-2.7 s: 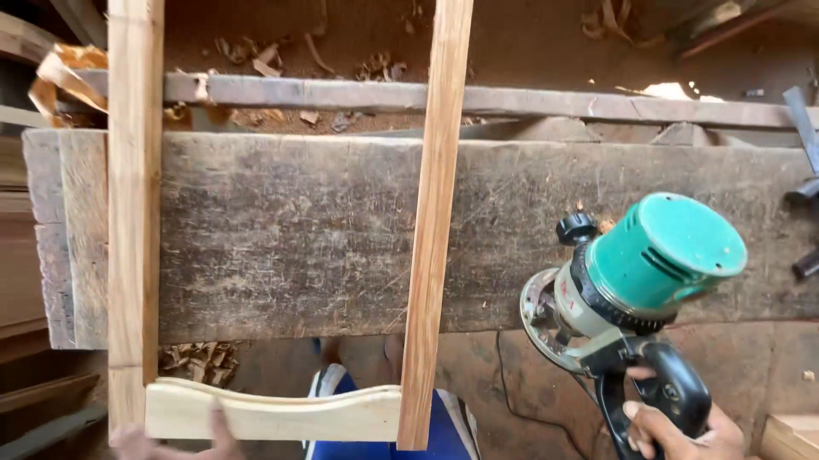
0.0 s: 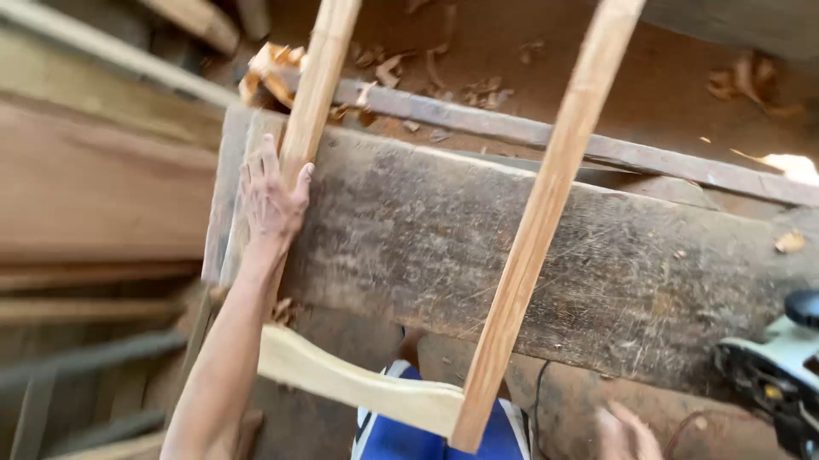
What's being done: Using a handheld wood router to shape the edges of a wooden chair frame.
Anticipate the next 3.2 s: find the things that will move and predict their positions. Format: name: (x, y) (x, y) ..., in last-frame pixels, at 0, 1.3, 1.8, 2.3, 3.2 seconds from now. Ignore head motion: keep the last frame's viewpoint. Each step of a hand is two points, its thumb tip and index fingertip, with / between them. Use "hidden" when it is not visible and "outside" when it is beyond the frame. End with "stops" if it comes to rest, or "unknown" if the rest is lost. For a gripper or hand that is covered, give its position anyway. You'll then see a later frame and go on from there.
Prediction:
pale wooden frame with arched rail: (416, 217) (352, 252) (458, 230) (425, 270) (400, 228)
right hand: (591, 428)/(614, 411) (249, 138)/(200, 123) (353, 168)/(327, 177) (466, 242)/(458, 220) (510, 257)/(551, 221)

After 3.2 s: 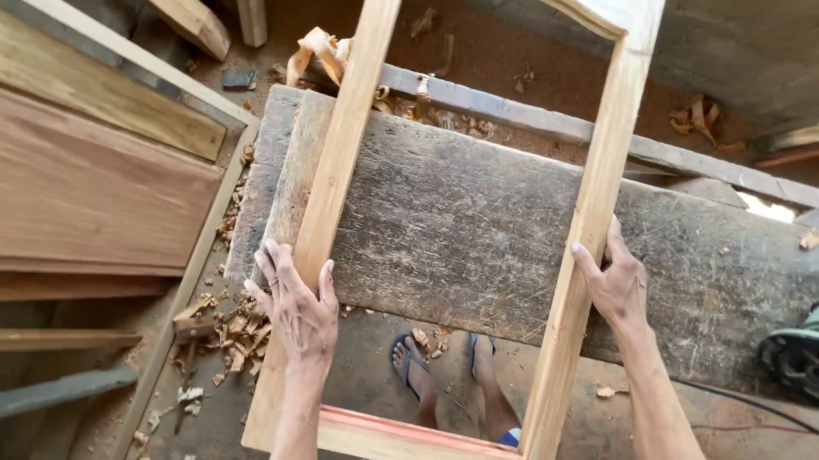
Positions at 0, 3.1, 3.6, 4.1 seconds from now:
teal handheld wood router: (793, 358) (398, 396) (412, 313) (395, 288)
pale wooden frame with arched rail: (454, 217) (459, 240) stops
left hand: (330, 266)/(290, 248) (356, 257)/(359, 280) (349, 196)/(353, 213) (236, 308)/(235, 273)

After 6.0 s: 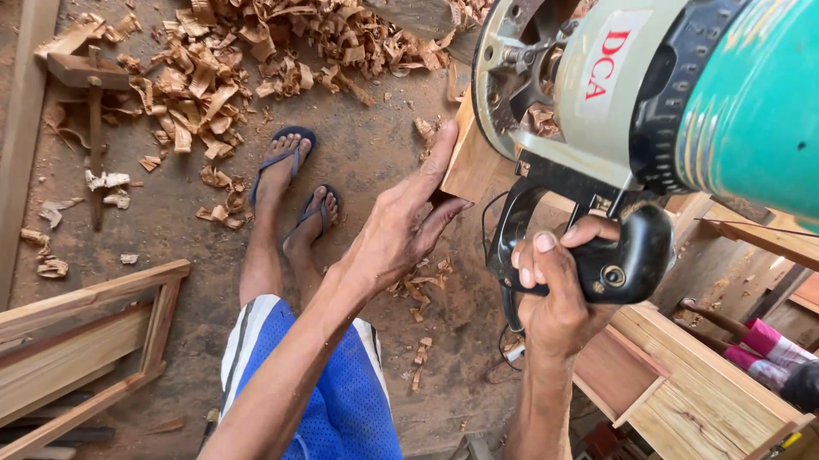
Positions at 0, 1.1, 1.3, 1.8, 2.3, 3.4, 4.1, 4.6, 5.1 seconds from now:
teal handheld wood router: (646, 109) (570, 166) (569, 156) (570, 151) (599, 154) (683, 21) outside outside outside
pale wooden frame with arched rail: (582, 160) (533, 126) (530, 121) (532, 104) (544, 138) (592, 125) (611, 95) outside outside
left hand: (465, 211)/(446, 119) (467, 202)/(433, 125) (466, 200)/(430, 120) (464, 195)/(430, 118) (462, 210)/(437, 127) (458, 203)/(435, 141) (543, 50)/(515, 11) (554, 66)/outside (549, 67)/outside
right hand: (545, 238)/(580, 237) (519, 279)/(545, 283) (520, 277)/(545, 282) (517, 277)/(544, 281) (521, 275)/(548, 276) (607, 143)/(628, 142) (691, 18)/(709, 19) outside outside

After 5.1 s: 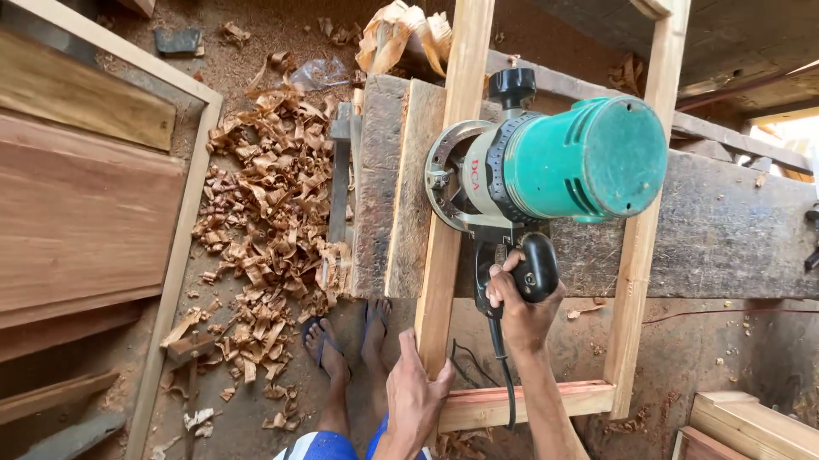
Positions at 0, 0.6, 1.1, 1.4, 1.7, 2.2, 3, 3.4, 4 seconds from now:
teal handheld wood router: (531, 172) (551, 48) outside outside (538, 18) (532, 150) (543, 88) (548, 11) outside
pale wooden frame with arched rail: (550, 204) (548, 193) (553, 175) (557, 165) (551, 179) (545, 191) (550, 168) (551, 159) (558, 157)
left hand: (448, 361)/(418, 329) (446, 360)/(416, 329) (452, 360)/(420, 326) (454, 358)/(424, 329) (453, 358)/(423, 328) (451, 361)/(422, 334) (452, 368)/(424, 332) (454, 371)/(424, 335) (456, 374)/(428, 343)
right hand: (495, 269)/(503, 270) (522, 151)/(528, 144) (528, 37)/(536, 26) (525, 50)/(532, 43) (514, 113)/(522, 105) (490, 251)/(497, 247) (497, 194)/(511, 188) (508, 132)/(520, 122) (526, 43)/(536, 28)

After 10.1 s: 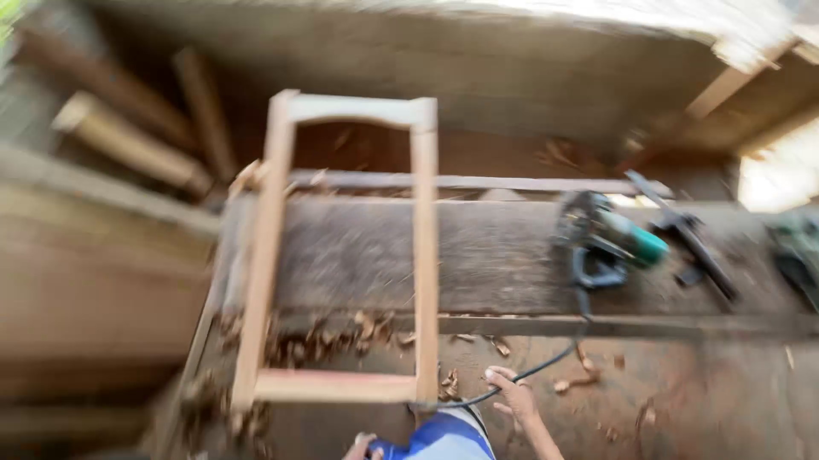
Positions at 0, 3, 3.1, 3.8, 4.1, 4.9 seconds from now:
left hand: (378, 458)/(369, 437) outside outside outside outside outside

